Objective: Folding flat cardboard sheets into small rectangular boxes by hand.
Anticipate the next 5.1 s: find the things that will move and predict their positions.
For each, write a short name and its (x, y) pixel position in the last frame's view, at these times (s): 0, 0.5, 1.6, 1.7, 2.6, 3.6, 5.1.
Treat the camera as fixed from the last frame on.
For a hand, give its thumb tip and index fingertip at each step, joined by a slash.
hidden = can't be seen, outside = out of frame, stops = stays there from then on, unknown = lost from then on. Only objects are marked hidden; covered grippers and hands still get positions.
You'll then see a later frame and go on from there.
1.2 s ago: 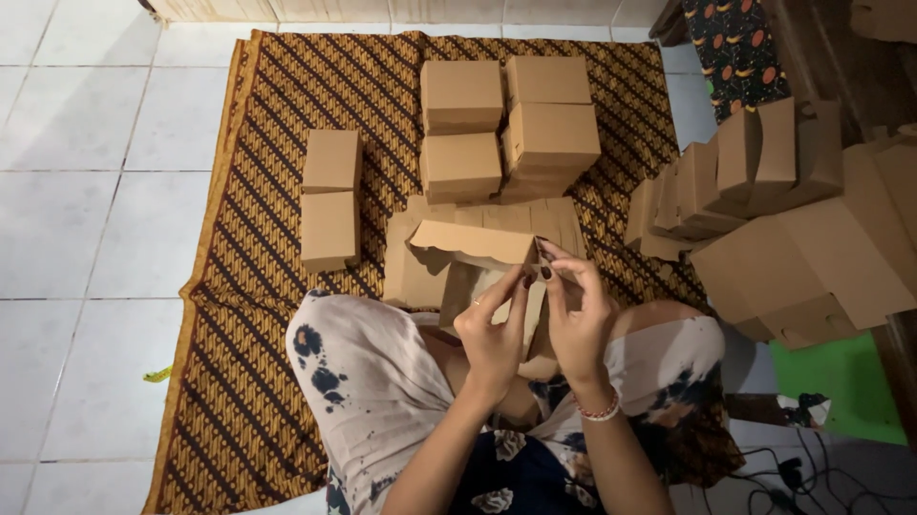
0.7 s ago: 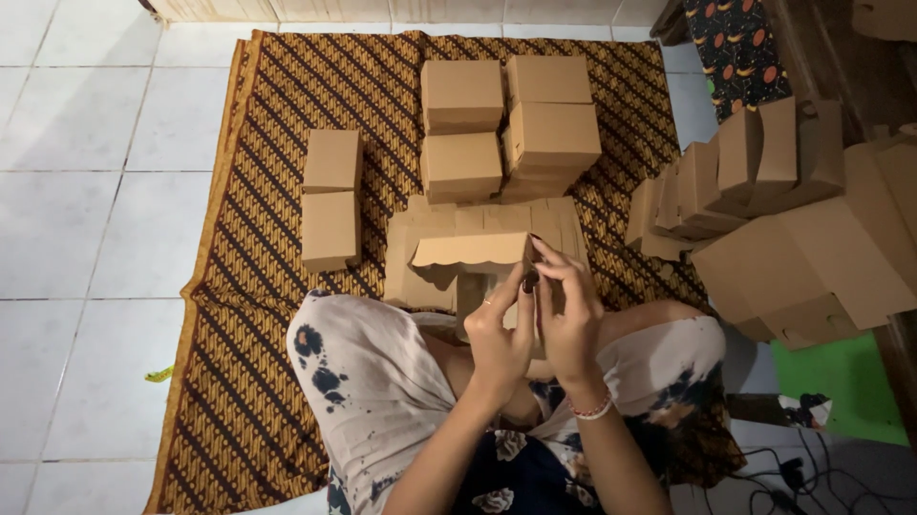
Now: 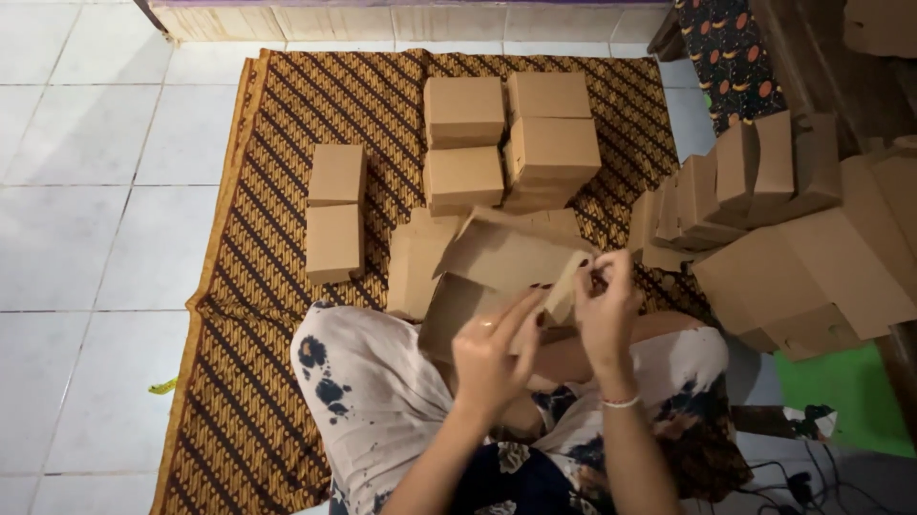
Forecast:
brown cardboard box: (499, 289) (542, 267) (511, 263) (510, 264) (502, 279) (501, 294) (477, 291)
left hand: (533, 320)/(539, 292) (380, 293)/(379, 264) (460, 311)/(451, 295) (468, 307)/(455, 290) (445, 272)/(436, 245) (458, 247)/(450, 238) (386, 277)/(414, 262)
right hand: (586, 264)/(595, 269) (636, 261)/(656, 234) (599, 281)/(606, 230) (596, 288)/(596, 233) (576, 304)/(564, 257) (564, 319)/(549, 281) (496, 366)/(533, 285)

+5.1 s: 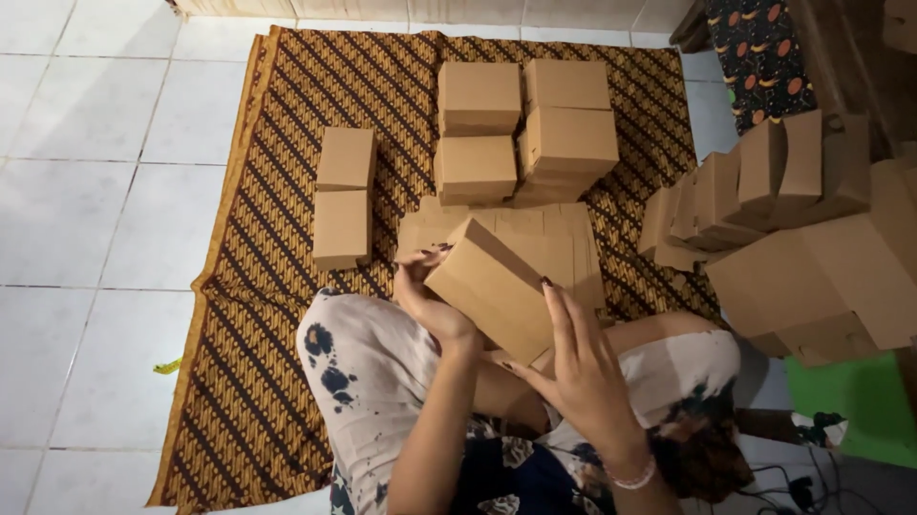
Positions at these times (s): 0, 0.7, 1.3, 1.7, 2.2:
brown cardboard box: (491, 290) (519, 253) (501, 229) (485, 166) (485, 153)
left hand: (399, 273)/(428, 258) (479, 258)/(454, 220) (442, 274)/(436, 255) (456, 268)/(484, 258) (463, 262)/(491, 256)
right hand: (508, 367)/(550, 287) (547, 307)/(549, 276) (536, 248)/(555, 250) (511, 165)/(538, 188) (515, 159)/(516, 171)

